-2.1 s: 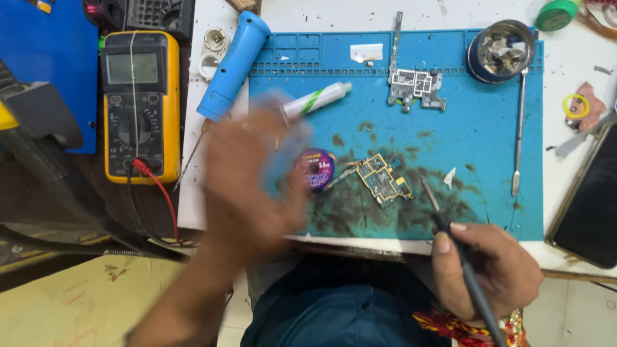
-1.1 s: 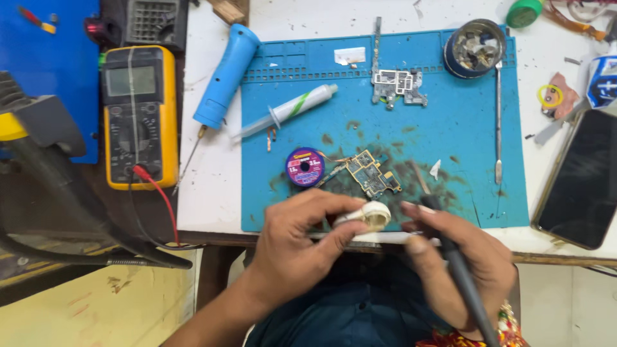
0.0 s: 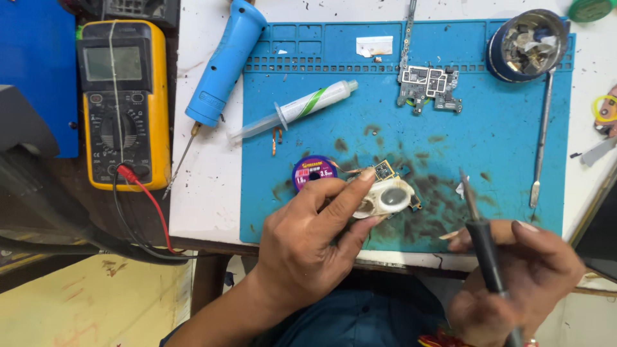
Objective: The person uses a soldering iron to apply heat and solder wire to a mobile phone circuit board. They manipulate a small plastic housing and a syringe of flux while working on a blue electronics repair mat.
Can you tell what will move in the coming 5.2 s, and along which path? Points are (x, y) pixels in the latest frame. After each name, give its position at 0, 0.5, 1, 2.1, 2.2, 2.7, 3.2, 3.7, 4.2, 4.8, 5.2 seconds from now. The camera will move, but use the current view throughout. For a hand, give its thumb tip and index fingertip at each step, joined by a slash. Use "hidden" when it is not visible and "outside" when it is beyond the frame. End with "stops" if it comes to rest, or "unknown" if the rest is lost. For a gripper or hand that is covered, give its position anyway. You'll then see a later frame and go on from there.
black soldering iron: (488, 265) (462, 270) (454, 285) (444, 277) (446, 279) (444, 275) (443, 273) (442, 273) (440, 267) (436, 268) (434, 262)
white plastic magnifying loupe: (382, 200) (388, 200) (384, 186) (382, 177) stops
left hand: (373, 219)/(366, 171) (387, 227)/(370, 185) (385, 219)/(364, 179) (384, 209)/(364, 174) (384, 210)/(364, 175) (383, 212)/(363, 177) (383, 215)/(364, 178) (386, 211)/(366, 172) (386, 212)/(364, 175) stops
right hand: (460, 260)/(492, 248) (434, 249)/(461, 237) (434, 279)/(449, 268) (421, 268)/(437, 253) (423, 270)/(439, 256) (423, 266)/(437, 254) (420, 264)/(437, 249) (418, 265)/(435, 248) (415, 258)/(437, 237) (411, 259)/(436, 238) (407, 253)/(431, 233)

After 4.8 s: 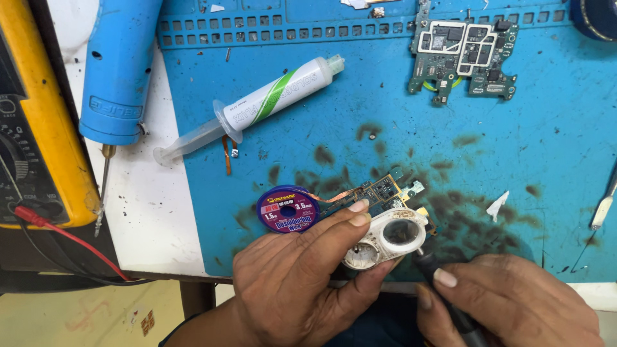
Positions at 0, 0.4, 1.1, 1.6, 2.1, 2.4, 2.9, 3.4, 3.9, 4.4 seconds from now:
black soldering iron: (451, 303) (450, 302) (447, 303) (450, 300) (456, 298) (455, 299) (459, 297) (464, 296) stops
right hand: (420, 283)/(452, 268) (415, 281)/(447, 268) (413, 284)/(444, 269) (417, 281)/(447, 266) (431, 285)/(449, 269) (430, 285)/(449, 268) (433, 285)/(450, 266) (439, 287)/(454, 266) (442, 290)/(458, 269) (444, 286)/(461, 271)

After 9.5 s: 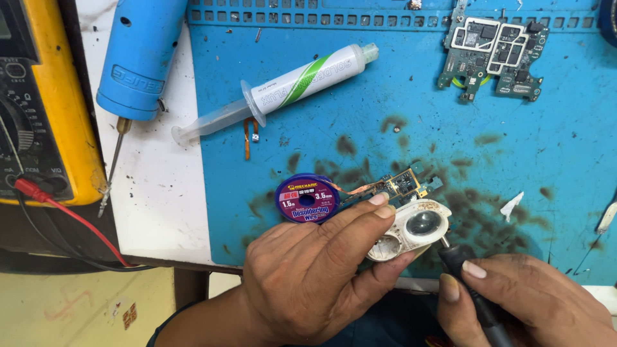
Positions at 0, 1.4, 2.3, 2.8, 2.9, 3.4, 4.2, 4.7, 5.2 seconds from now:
black soldering iron: (475, 295) (474, 292) (475, 292) (474, 291) (476, 294) (480, 298) (557, 335) (552, 340) (550, 326)
white plastic magnifying loupe: (408, 231) (408, 231) (408, 231) (407, 231) (407, 231) (410, 233) (364, 178) (349, 171) (299, 151)
purple desoldering wick spool: (308, 200) (308, 200) (308, 200) (308, 200) (308, 200) (308, 200) (296, 165) (280, 187) (260, 180)
left hand: (406, 254)/(384, 205) (408, 253)/(383, 206) (407, 253)/(382, 207) (407, 254)/(382, 207) (408, 253)/(383, 206) (412, 254)/(388, 208) (363, 192)/(358, 162) (354, 197)/(348, 169) (313, 167)/(274, 122)
right hand: (448, 279)/(464, 267) (444, 272)/(474, 259) (449, 277)/(468, 264) (446, 274)/(474, 262) (447, 275)/(466, 265) (449, 274)/(476, 263) (534, 258)/(554, 256) (521, 264)/(540, 265) (516, 255)/(534, 251)

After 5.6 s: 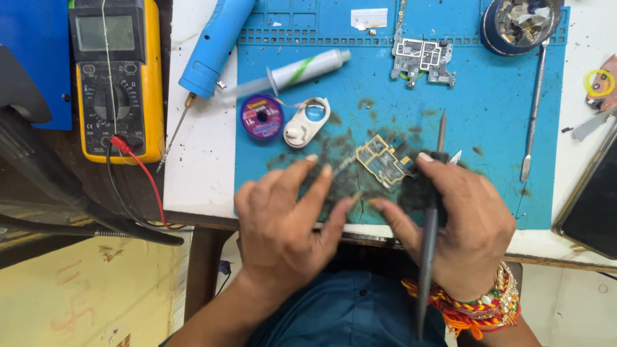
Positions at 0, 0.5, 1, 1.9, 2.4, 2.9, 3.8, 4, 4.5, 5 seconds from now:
black soldering iron: (431, 217) (430, 213) (481, 236) (555, 174) (561, 183) (568, 192) (562, 213) (596, 217) (518, 186) (504, 178)
white and green flux syringe: (287, 75) (287, 75) (311, 69) (368, 157) (365, 159) (366, 159) stops
thin metal spatula: (535, 111) (535, 111) (535, 111) (564, 102) (578, 115) (533, 128) (522, 146) (528, 119) (532, 131) (528, 127)
left hand: (344, 202)/(321, 167) (300, 152)/(275, 115) (325, 78)/(316, 56) (367, 171)/(375, 136) (368, 173)/(373, 137) (366, 175)/(375, 137) (370, 176)/(379, 143) stops
right hand: (385, 202)/(426, 161) (402, 178)/(429, 148) (458, 196)/(477, 168) (562, 159)/(585, 152) (558, 163)/(587, 154) (531, 174)/(585, 158) (519, 192)/(580, 165) (524, 181)/(600, 153) (467, 149)/(539, 135) (456, 148)/(531, 137)

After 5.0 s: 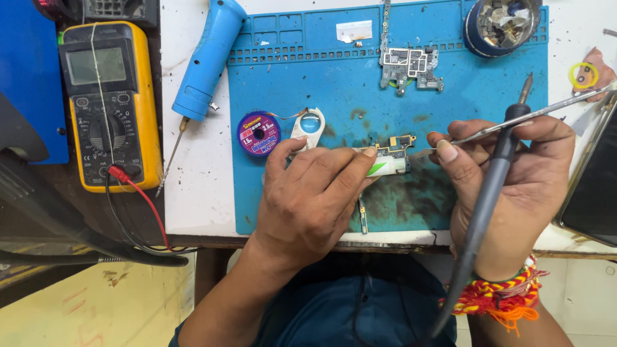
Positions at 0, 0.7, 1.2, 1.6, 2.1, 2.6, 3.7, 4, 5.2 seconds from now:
black soldering iron: (495, 173) (464, 171) (462, 171) (462, 170) (508, 169) (465, 226) (463, 243) (440, 256) (431, 253)
purple desoldering wick spool: (258, 133) (258, 133) (258, 133) (258, 133) (259, 141) (259, 148) (351, 209) (349, 208) (349, 204)
white and green flux syringe: (364, 169) (355, 162) (356, 161) (356, 161) (294, 98) (288, 79) stops
phone circuit board with gold frames: (388, 154) (388, 154) (388, 154) (388, 154) (388, 154) (388, 154) (365, 157) stops
thin metal spatula: (511, 123) (510, 106) (512, 106) (514, 105) (495, 95) (496, 107) stops
left hand: (366, 180)/(372, 150) (360, 176)/(364, 145) (361, 178)/(362, 146) (361, 175)/(363, 144) (302, 125)/(295, 77) (273, 165)/(252, 118) (379, 224)/(349, 178) stops
right hand: (445, 149)/(514, 133) (429, 147)/(487, 125) (428, 150)/(484, 128) (427, 144)/(487, 133) (500, 141)/(552, 129) (428, 185)/(455, 173) (437, 209)/(458, 196) (411, 218)/(427, 210) (401, 216)/(414, 206)

